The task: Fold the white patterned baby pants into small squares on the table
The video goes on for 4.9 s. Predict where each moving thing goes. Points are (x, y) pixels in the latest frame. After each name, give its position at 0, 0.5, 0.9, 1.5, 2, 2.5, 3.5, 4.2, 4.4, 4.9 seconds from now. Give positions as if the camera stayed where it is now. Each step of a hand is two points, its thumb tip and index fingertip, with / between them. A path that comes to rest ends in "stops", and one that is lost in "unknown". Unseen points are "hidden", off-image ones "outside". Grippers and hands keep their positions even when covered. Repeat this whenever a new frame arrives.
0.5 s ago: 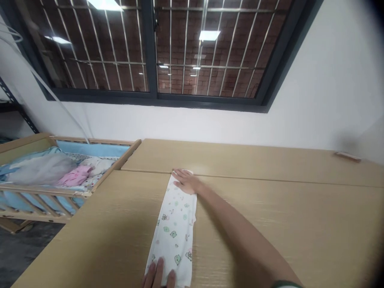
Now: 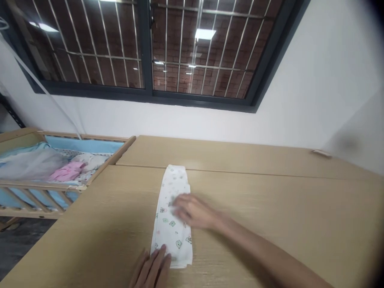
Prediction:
white patterned baby pants: (172, 216) (179, 229) (178, 197) (178, 193) (177, 200) (178, 193) (176, 183) (177, 179) (179, 176) (180, 192)
right hand: (176, 211)/(170, 206) (200, 275)/(187, 275) (184, 178)/(184, 175) (165, 216)/(155, 206) (172, 181)/(168, 171) (187, 215)/(185, 206) (180, 186)/(178, 173) (185, 185)/(180, 175) (187, 172)/(188, 162) (177, 182)/(175, 172)

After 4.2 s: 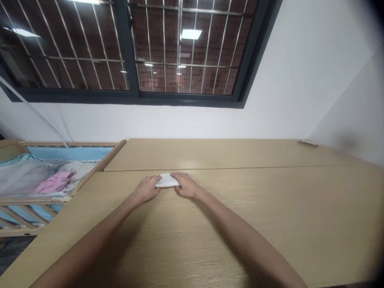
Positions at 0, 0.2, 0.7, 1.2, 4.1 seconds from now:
white patterned baby pants: (167, 181) (168, 178) (170, 194) (168, 196) (153, 241)
left hand: (162, 186)/(164, 178) (160, 181)/(161, 176) (169, 205)/(163, 199) (180, 229)/(176, 209) unknown
right hand: (176, 186)/(170, 176) (176, 173)/(176, 162) (166, 183)/(164, 173) (164, 196)/(156, 187) (189, 186)/(184, 181)

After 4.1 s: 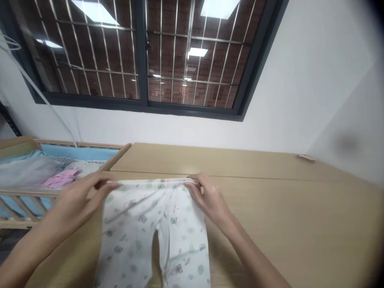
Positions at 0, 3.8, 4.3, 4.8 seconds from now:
white patterned baby pants: (156, 226) (161, 218) (160, 217) (162, 213)
right hand: (189, 184)/(184, 180) (157, 178)/(153, 169) (172, 281)/(162, 253) (178, 236)/(175, 240)

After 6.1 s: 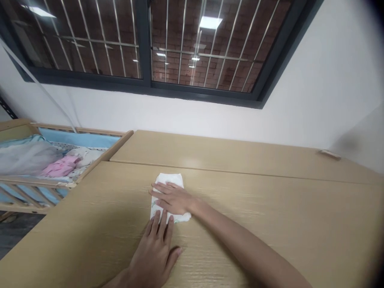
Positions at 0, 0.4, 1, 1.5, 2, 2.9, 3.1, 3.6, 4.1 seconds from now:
white patterned baby pants: (170, 198) (170, 200) (167, 197) (170, 197) (172, 186) (176, 183) (175, 184) (178, 185) (174, 191)
left hand: (180, 248)/(174, 218) (179, 247)/(175, 215) (163, 219)/(164, 207) (163, 225)/(167, 213) (164, 174)/(165, 177) (167, 195)/(166, 178) (168, 195)/(168, 178) (169, 182)/(171, 179) (169, 203)/(166, 195)
right hand: (157, 202)/(150, 192) (159, 180)/(155, 171) (174, 210)/(170, 210) (184, 228)/(174, 219) (183, 175)/(181, 180) (185, 197)/(183, 180) (184, 199)/(182, 178) (185, 180)/(184, 174) unknown

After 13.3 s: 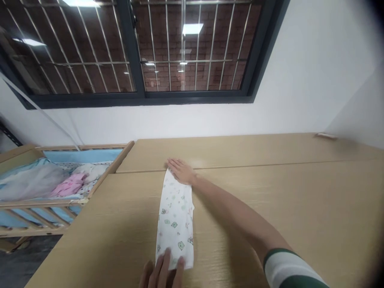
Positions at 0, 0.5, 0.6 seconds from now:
white patterned baby pants: (176, 217) (178, 228) (180, 234)
right hand: (172, 175)/(167, 165) outside/(183, 276) outside/(185, 287)

